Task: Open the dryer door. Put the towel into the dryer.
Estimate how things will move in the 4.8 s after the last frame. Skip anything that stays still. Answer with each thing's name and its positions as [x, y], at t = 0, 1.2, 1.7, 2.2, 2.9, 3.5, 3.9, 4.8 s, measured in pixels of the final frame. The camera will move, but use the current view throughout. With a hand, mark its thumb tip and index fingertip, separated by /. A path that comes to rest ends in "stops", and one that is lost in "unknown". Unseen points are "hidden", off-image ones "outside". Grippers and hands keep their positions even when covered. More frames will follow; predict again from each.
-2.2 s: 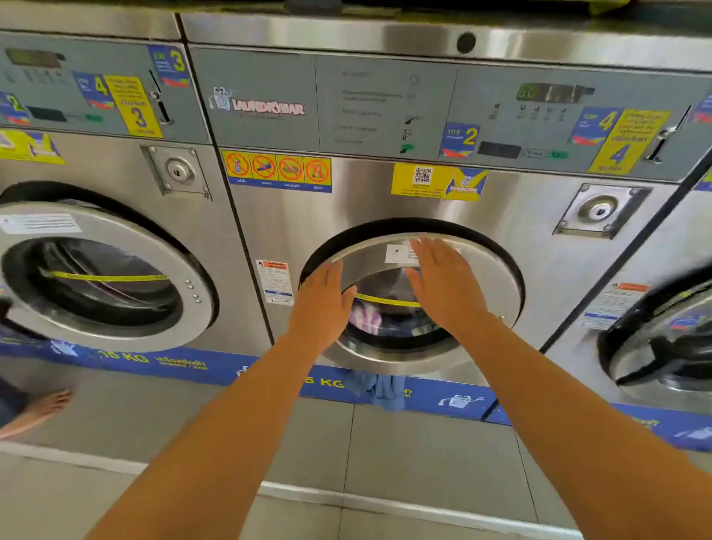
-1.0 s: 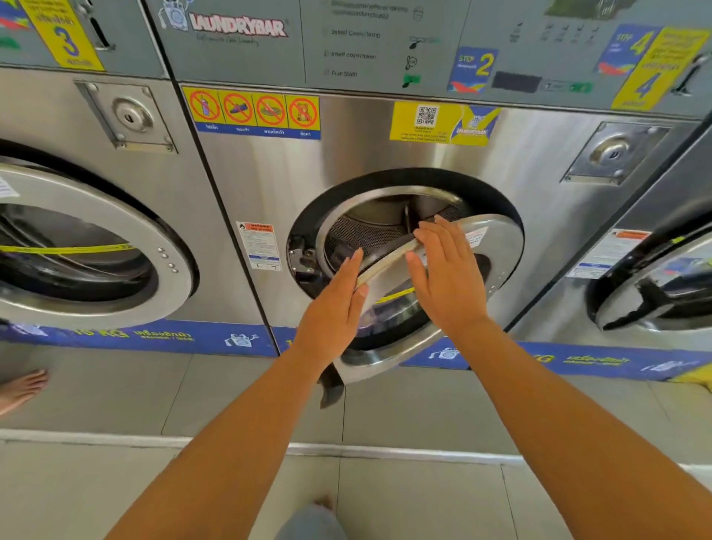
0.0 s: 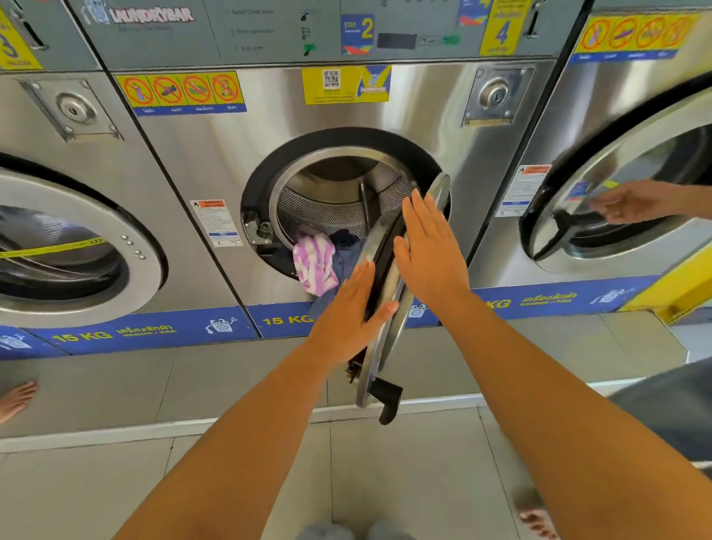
round dryer door: [398, 292] [470, 304] [504, 287] [527, 273] [440, 270] stops
pink and white striped towel: [315, 262] [315, 262] [315, 262] [315, 262] [315, 262] [315, 262] [317, 253] [323, 199]
left hand: [396, 301]/[373, 260] [477, 308]/[457, 272] [507, 288]/[498, 253] [534, 281]/[527, 246] [399, 294]/[385, 269] [323, 268]/[319, 248] [324, 269]/[326, 240] [314, 197]/[309, 184]
right hand: [400, 233]/[410, 197] [515, 260]/[524, 221] [586, 246]/[587, 209] [590, 247]/[635, 209] [440, 280]/[447, 250] [342, 270]/[348, 252] [342, 279]/[344, 249] [345, 273]/[346, 251]

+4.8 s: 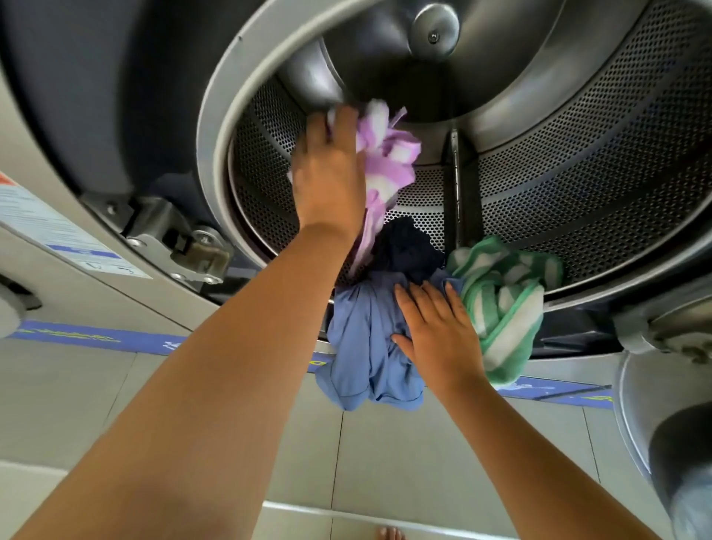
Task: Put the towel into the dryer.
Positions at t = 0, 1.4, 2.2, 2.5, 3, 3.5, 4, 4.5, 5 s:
pink and white striped towel: [376, 167] [419, 219] [419, 219] [419, 219] [419, 219] [359, 217] [342, 219] [313, 207] [308, 207]
blue cloth: [376, 328] [376, 278] [383, 288] [396, 201] [409, 239] [392, 240] [397, 247] stops
green and white striped towel: [503, 306] [493, 310] [495, 306] [507, 208] [509, 228] [511, 243] stops
left hand: [353, 160]/[345, 124] [337, 188]/[324, 187] [381, 273]/[376, 266] [377, 177]/[362, 167] [396, 264]/[385, 233] [353, 253]/[361, 207] [318, 229]/[313, 210] [348, 223]/[355, 181] [295, 194]/[298, 174]
right hand: [397, 333]/[407, 286] [426, 334]/[469, 283] [482, 308]/[479, 287] [507, 208]/[515, 171] [461, 237]/[481, 206] [397, 260]/[387, 211] [401, 263]/[405, 223] [378, 263]/[381, 228] [383, 244]/[399, 219]

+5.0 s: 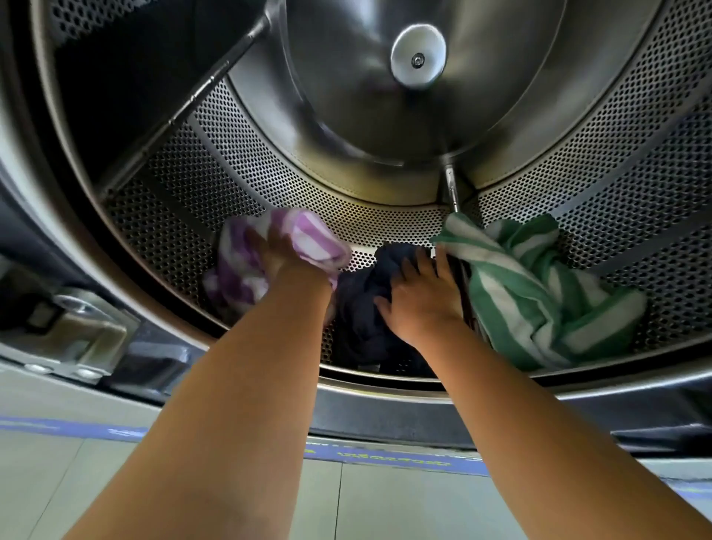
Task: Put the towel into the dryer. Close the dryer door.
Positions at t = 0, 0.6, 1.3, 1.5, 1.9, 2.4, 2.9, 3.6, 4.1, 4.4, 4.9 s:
pink and white striped towel: [278, 256] [285, 260] [295, 273] stops
blue cloth: [384, 303] [396, 287] [397, 261] stops
green and white striped towel: [540, 292] [540, 292] [524, 294] [563, 287] [541, 293] [536, 284] [551, 276] stops
left hand: [264, 242]/[271, 219] [309, 281]/[290, 242] [445, 311]/[420, 237] [510, 330]/[493, 249] [512, 337]/[497, 261] [483, 296]/[495, 259] [466, 300]/[448, 256] unknown
right hand: [374, 297]/[392, 267] [381, 313]/[375, 265] [506, 292]/[497, 273] [536, 279]/[555, 256] [542, 283]/[568, 265] [535, 289]/[548, 272] [516, 276]/[531, 245] unknown

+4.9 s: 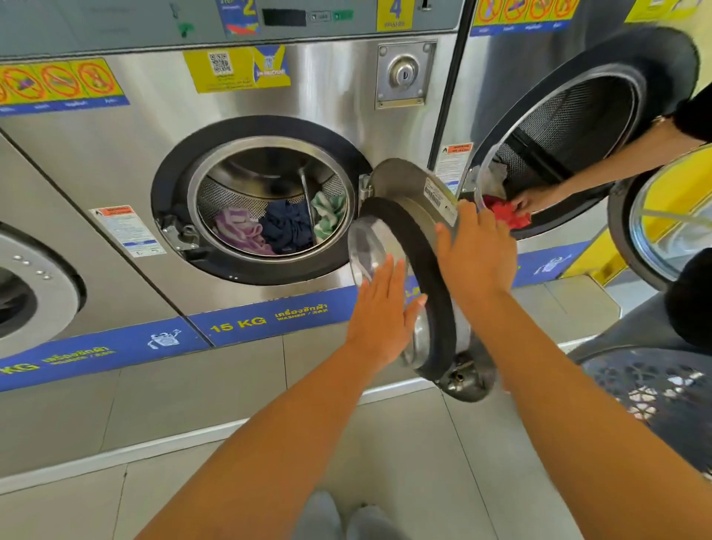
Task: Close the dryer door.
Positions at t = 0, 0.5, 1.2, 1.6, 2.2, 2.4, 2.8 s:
round dryer door: [423, 281] [311, 286] [282, 243] [257, 211] [244, 178] [245, 177] [247, 185]
left hand: [422, 294]/[398, 258] [287, 273]/[285, 251] [236, 244]/[213, 219] [190, 202]/[162, 177] [178, 168]/[149, 151] stops
right hand: [444, 226]/[467, 210] [295, 229]/[308, 189] [250, 202]/[254, 165] [216, 173]/[223, 140] [213, 144]/[207, 109] [217, 146]/[209, 112] [218, 148]/[208, 112]

